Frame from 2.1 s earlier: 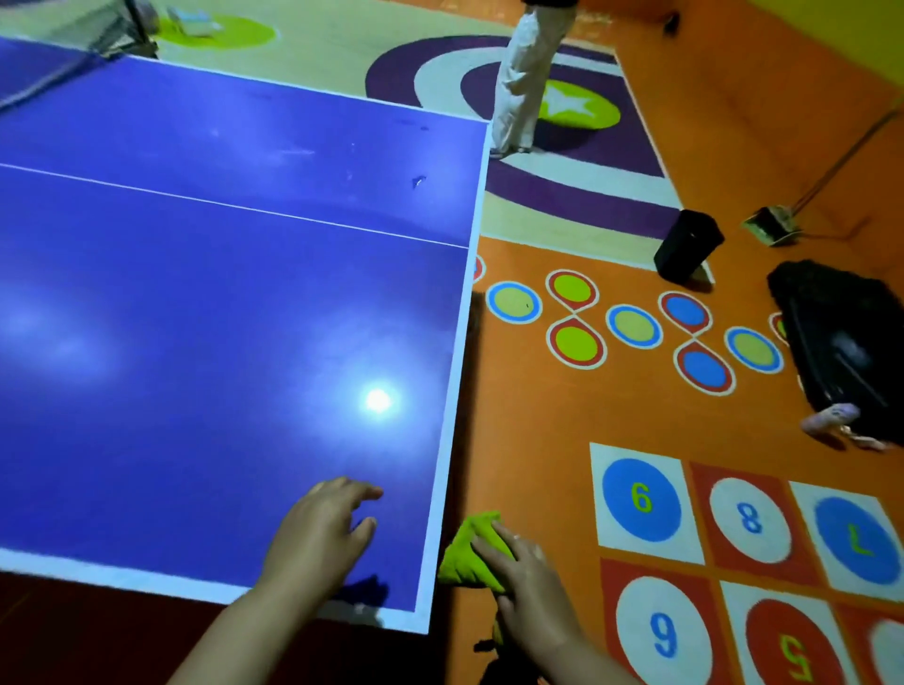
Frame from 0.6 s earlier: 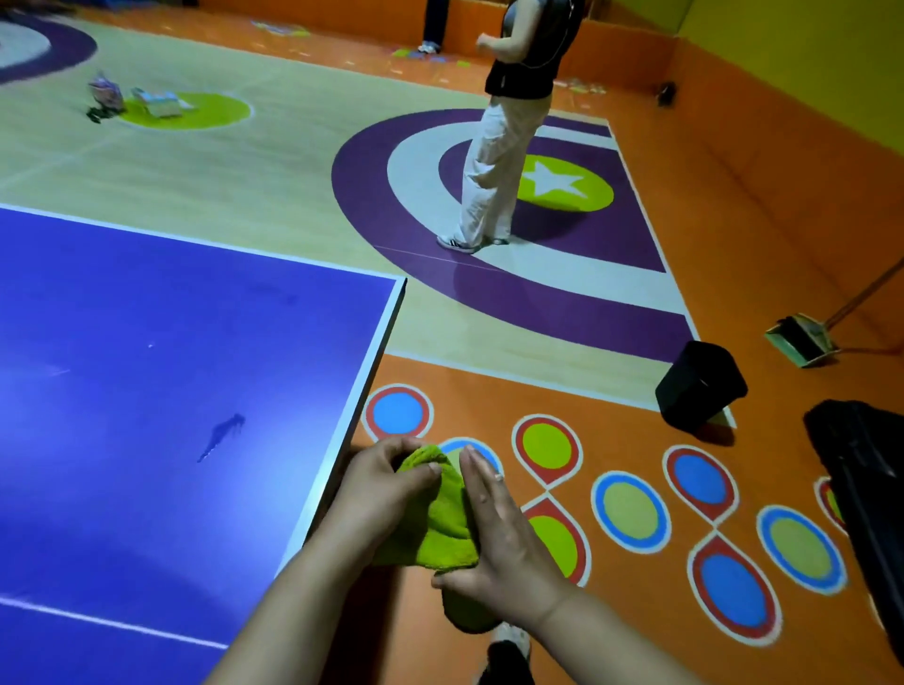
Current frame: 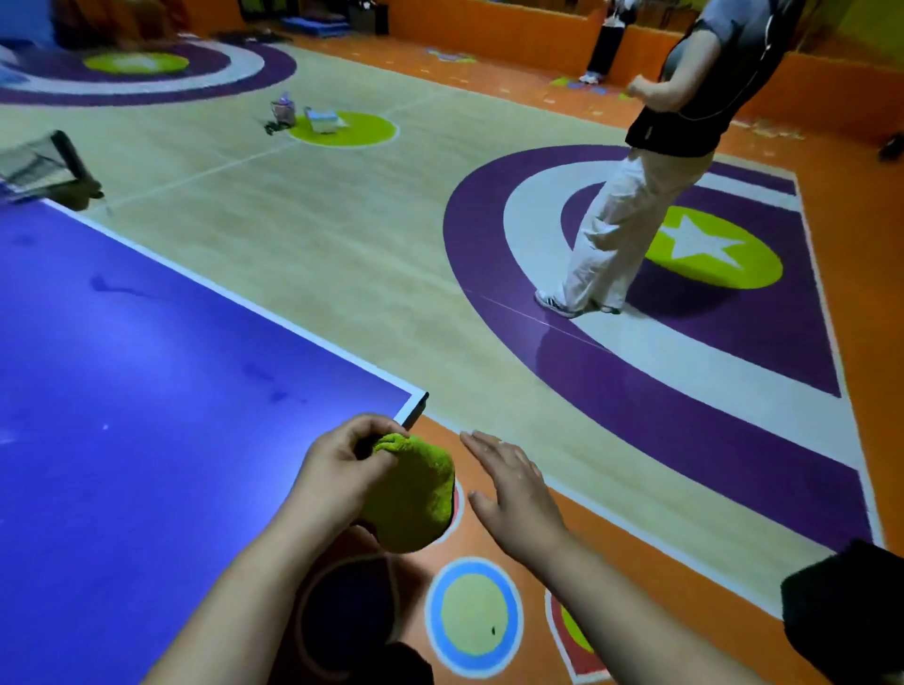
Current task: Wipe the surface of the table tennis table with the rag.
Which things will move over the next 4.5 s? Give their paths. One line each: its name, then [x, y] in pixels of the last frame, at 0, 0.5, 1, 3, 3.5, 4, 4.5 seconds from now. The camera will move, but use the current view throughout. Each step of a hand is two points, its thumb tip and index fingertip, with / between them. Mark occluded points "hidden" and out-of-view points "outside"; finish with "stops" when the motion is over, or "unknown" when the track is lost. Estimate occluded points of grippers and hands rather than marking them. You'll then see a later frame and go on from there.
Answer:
yellow-green rag with black trim: [410, 491] [445, 308] [401, 261] hidden hidden [278, 477] outside
left hand: [391, 459]/[409, 441] [430, 275]/[434, 266] [374, 249]/[372, 246] unknown
right hand: [471, 490]/[461, 429] [472, 332]/[478, 318] [425, 260]/[423, 256] unknown

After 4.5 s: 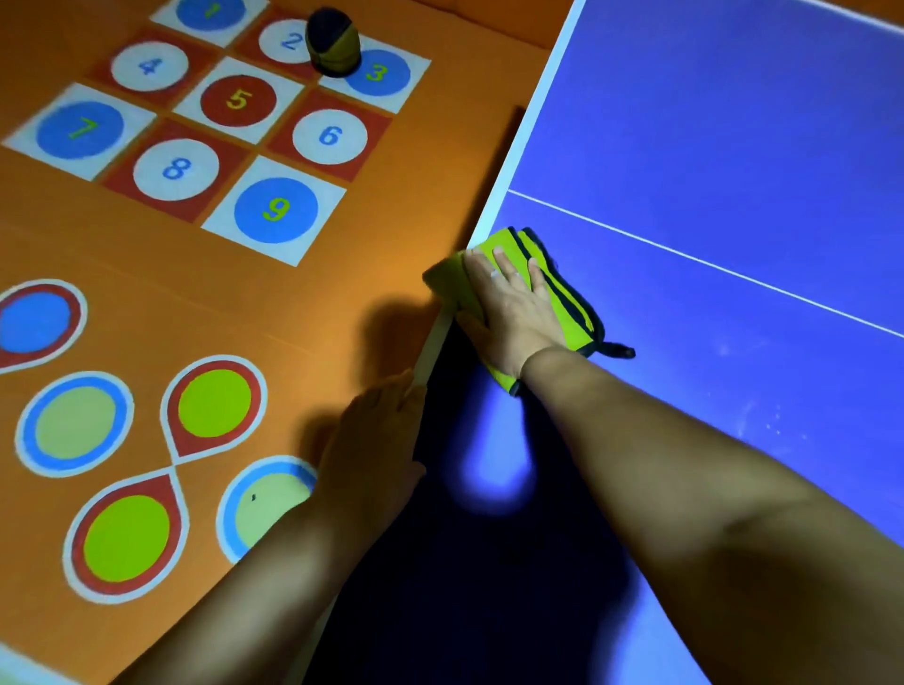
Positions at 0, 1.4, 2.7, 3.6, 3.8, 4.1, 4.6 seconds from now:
yellow-green rag with black trim: [511, 301] [527, 660] [644, 633] [747, 295] [762, 346] [772, 489] outside
left hand: [422, 462]/[421, 374] outside outside [663, 517]/[648, 434] [665, 530]/[649, 437] [667, 551]/[651, 460] outside
right hand: [462, 309]/[468, 254] [457, 680]/[453, 582] [588, 644]/[577, 553] [706, 299]/[709, 255] [718, 343]/[724, 298] [715, 488]/[724, 427] outside

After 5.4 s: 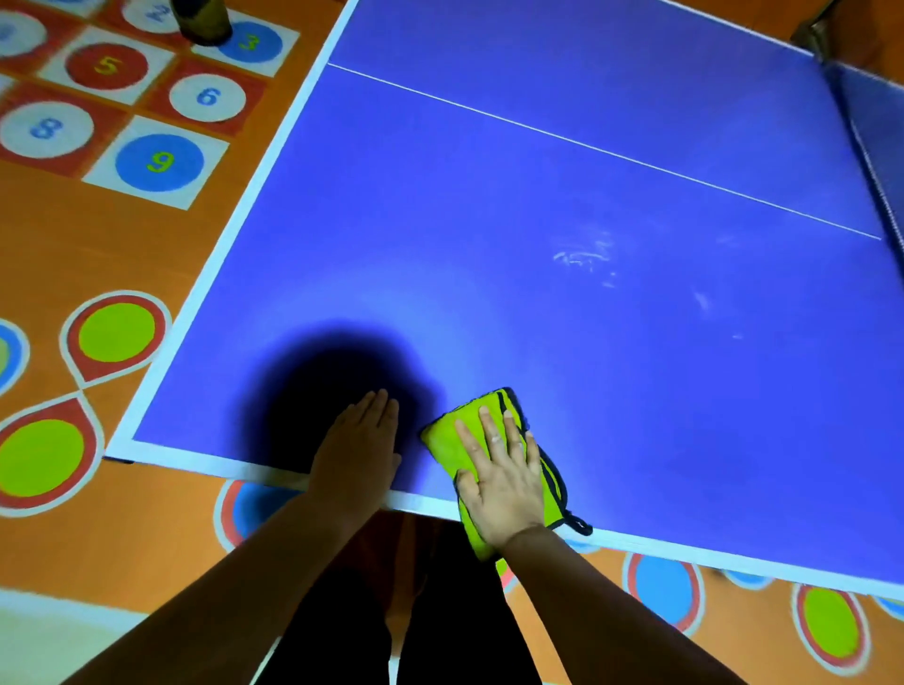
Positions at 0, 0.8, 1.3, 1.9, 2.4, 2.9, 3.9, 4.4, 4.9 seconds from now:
yellow-green rag with black trim: [494, 469] [535, 230] [549, 153] [584, 175] [588, 290] [562, 422] [620, 351] [628, 201] [643, 174]
left hand: [390, 483]/[383, 417] [496, 324]/[486, 265] [508, 266]/[503, 224] [521, 236]/[517, 206] [507, 334]/[508, 313] [463, 504]/[464, 450] [564, 427]/[547, 368] [625, 285]/[609, 230] [616, 280]/[607, 237]
right hand: [463, 477]/[460, 428] [512, 230]/[505, 206] [522, 159]/[523, 130] [563, 175]/[562, 153] [563, 298]/[558, 280] [533, 430]/[525, 405] [594, 346]/[591, 324] [600, 201]/[607, 176] [630, 173]/[624, 149]

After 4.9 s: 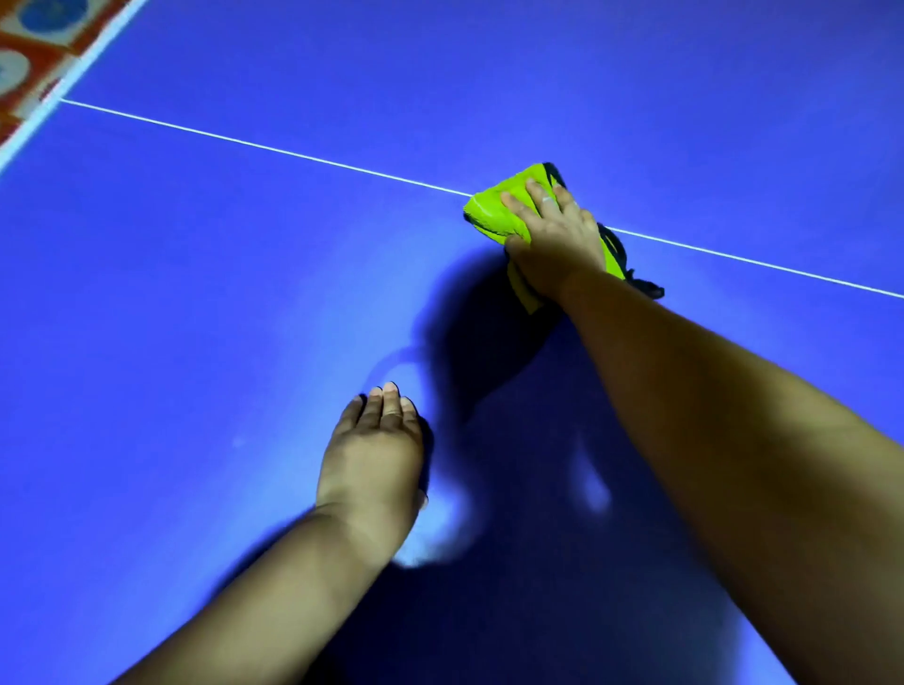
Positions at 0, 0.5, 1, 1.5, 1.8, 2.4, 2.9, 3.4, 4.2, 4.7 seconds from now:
yellow-green rag with black trim: [541, 234] [545, 460] outside outside outside [634, 420] [667, 289] [741, 395] outside outside
left hand: [417, 466]/[412, 381] [427, 509]/[417, 422] outside outside outside [626, 616]/[602, 490] [648, 532]/[650, 446] [659, 571]/[643, 466] outside outside
right hand: [513, 236]/[508, 192] [495, 475]/[502, 408] outside outside outside [590, 434]/[589, 363] [646, 303]/[627, 254] [703, 409]/[695, 354] outside outside

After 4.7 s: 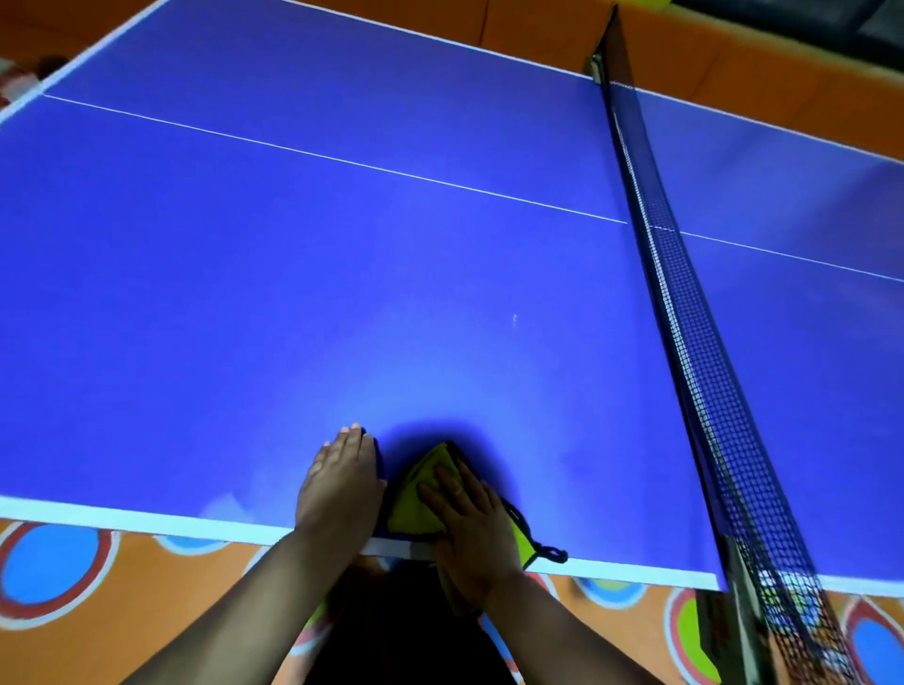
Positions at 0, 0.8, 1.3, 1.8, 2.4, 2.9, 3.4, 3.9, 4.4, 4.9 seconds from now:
yellow-green rag with black trim: [458, 518] [509, 268] [537, 216] [569, 275] [560, 445] [597, 540] [603, 411] [603, 289] [596, 226] [612, 271]
left hand: [387, 468]/[372, 416] [502, 332]/[484, 279] [507, 313]/[500, 266] [511, 316]/[502, 284] [506, 431]/[485, 419] [533, 487]/[531, 435] [551, 491]/[530, 432] [570, 348]/[557, 297] stops
right hand: [433, 551]/[419, 504] [492, 271]/[484, 250] [528, 217]/[516, 209] [550, 282]/[546, 256] [542, 472]/[526, 436] [579, 565]/[559, 509] [589, 430]/[573, 392] [592, 290]/[579, 271] [584, 228]/[581, 216] [596, 274]/[599, 250]

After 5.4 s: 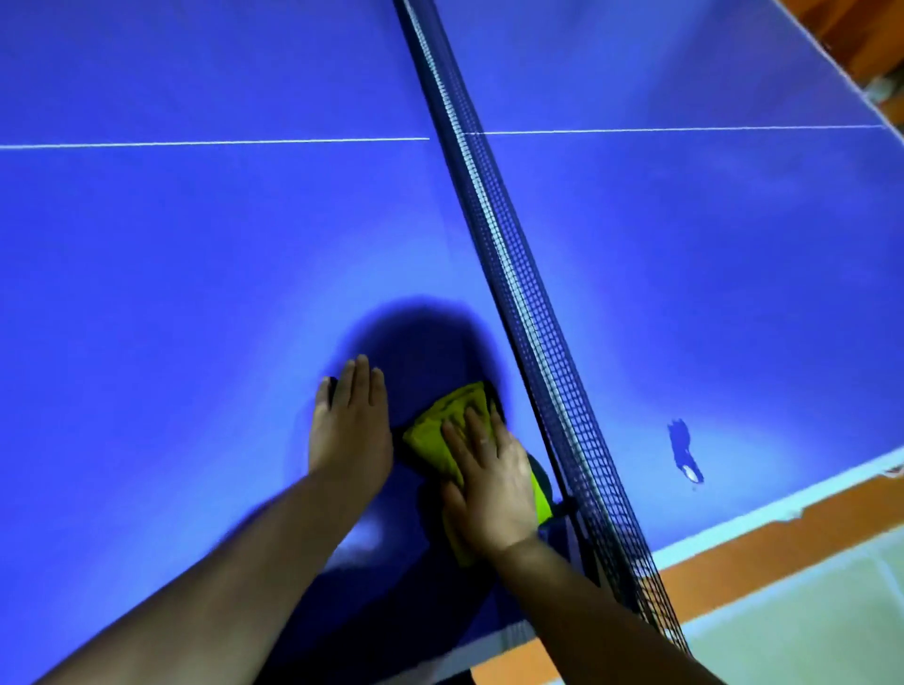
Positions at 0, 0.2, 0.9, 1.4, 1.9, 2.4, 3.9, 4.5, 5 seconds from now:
yellow-green rag with black trim: [475, 463] [503, 565] [489, 387] [444, 228] [426, 163] [290, 162] [423, 181] [422, 231] [221, 243]
left hand: [390, 418]/[374, 356] [406, 478]/[395, 407] [376, 383]/[347, 301] [339, 281]/[288, 218] [338, 270]/[285, 209] [170, 265]/[160, 246] [343, 295]/[307, 229] [321, 290]/[285, 232] [76, 381]/[34, 325]
right hand: [444, 490]/[446, 434] [475, 594]/[478, 520] [450, 371]/[487, 362] [414, 217]/[442, 183] [400, 163]/[406, 131] [249, 153]/[258, 124] [412, 184]/[405, 163] [397, 226]/[403, 195] [181, 238]/[191, 199]

